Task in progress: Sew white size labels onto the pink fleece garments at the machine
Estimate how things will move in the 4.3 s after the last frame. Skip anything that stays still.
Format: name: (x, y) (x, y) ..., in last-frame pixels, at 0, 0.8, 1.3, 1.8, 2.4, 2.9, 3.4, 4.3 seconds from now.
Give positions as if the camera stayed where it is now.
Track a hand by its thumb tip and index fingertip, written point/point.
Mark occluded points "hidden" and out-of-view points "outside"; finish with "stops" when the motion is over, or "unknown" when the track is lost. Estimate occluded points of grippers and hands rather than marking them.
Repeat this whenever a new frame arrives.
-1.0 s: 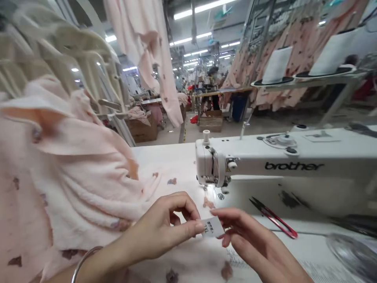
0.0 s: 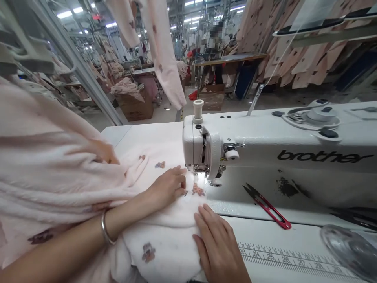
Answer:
pink fleece garment with bear print: (109, 189) (121, 188) (123, 186) (119, 187) (121, 186) (121, 186) (119, 187) (117, 181)
white size label: (184, 172) (199, 192) (200, 192) (199, 191) (200, 192) (200, 192) (199, 192) (194, 185)
left hand: (184, 188)/(183, 191) (196, 189)/(192, 192) (195, 189)/(190, 194) (188, 212)/(196, 197) (189, 217)/(201, 198) (190, 215)/(202, 198) (189, 215)/(201, 198) (184, 206)/(194, 193)
right hand: (200, 233)/(195, 216) (204, 218)/(204, 199) (205, 217)/(204, 199) (204, 216)/(205, 199) (204, 217)/(203, 199) (204, 215)/(204, 198) (205, 216)/(204, 199) (214, 174)/(210, 172)

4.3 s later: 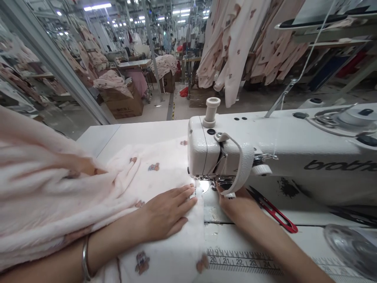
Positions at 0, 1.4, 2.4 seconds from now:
right hand: (217, 178)/(212, 176) (216, 220)/(204, 198) (212, 212)/(199, 193)

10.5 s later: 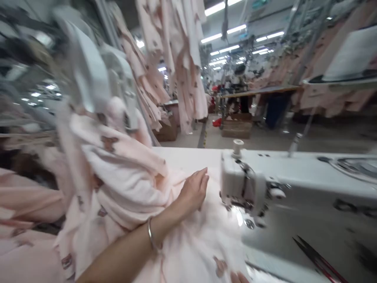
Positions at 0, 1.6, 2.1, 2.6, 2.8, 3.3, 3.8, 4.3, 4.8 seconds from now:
pink fleece garment with bear print: (135, 193) (126, 195) (126, 195) (126, 195) (126, 195) (139, 198) (147, 199) stops
white size label: hidden (222, 282) (212, 246) (214, 257) (215, 224) (224, 219) (230, 226) stops
left hand: (206, 174)/(208, 168) (207, 256)/(221, 277) (218, 250)/(210, 248) (214, 251)/(207, 253) (214, 221)/(211, 226) (219, 215)/(219, 217) (227, 222)/(223, 226) (226, 222)/(222, 226) (221, 241)/(231, 232)

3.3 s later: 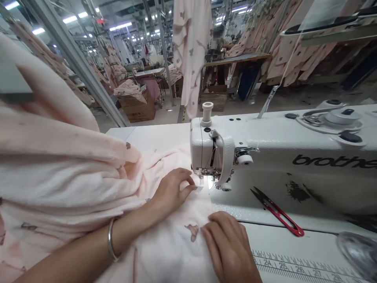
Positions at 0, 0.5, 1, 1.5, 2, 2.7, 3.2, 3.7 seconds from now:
pink fleece garment with bear print: (103, 189) (115, 187) (116, 187) (114, 189) (116, 188) (116, 183) (116, 182) (118, 180)
white size label: (197, 189) (203, 193) (203, 193) (203, 192) (203, 193) (200, 186) (198, 183) (200, 181)
left hand: (193, 186)/(193, 188) (200, 190)/(197, 194) (200, 191)/(197, 195) (194, 209)/(203, 199) (193, 215)/(205, 199) (191, 207)/(200, 192) (190, 202)/(199, 189) (190, 202)/(199, 191)
right hand: (209, 228)/(207, 231) (208, 217)/(209, 199) (209, 215)/(208, 198) (208, 215)/(207, 198) (212, 215)/(209, 198) (224, 209)/(205, 192) (229, 210)/(203, 189) (222, 207)/(204, 189)

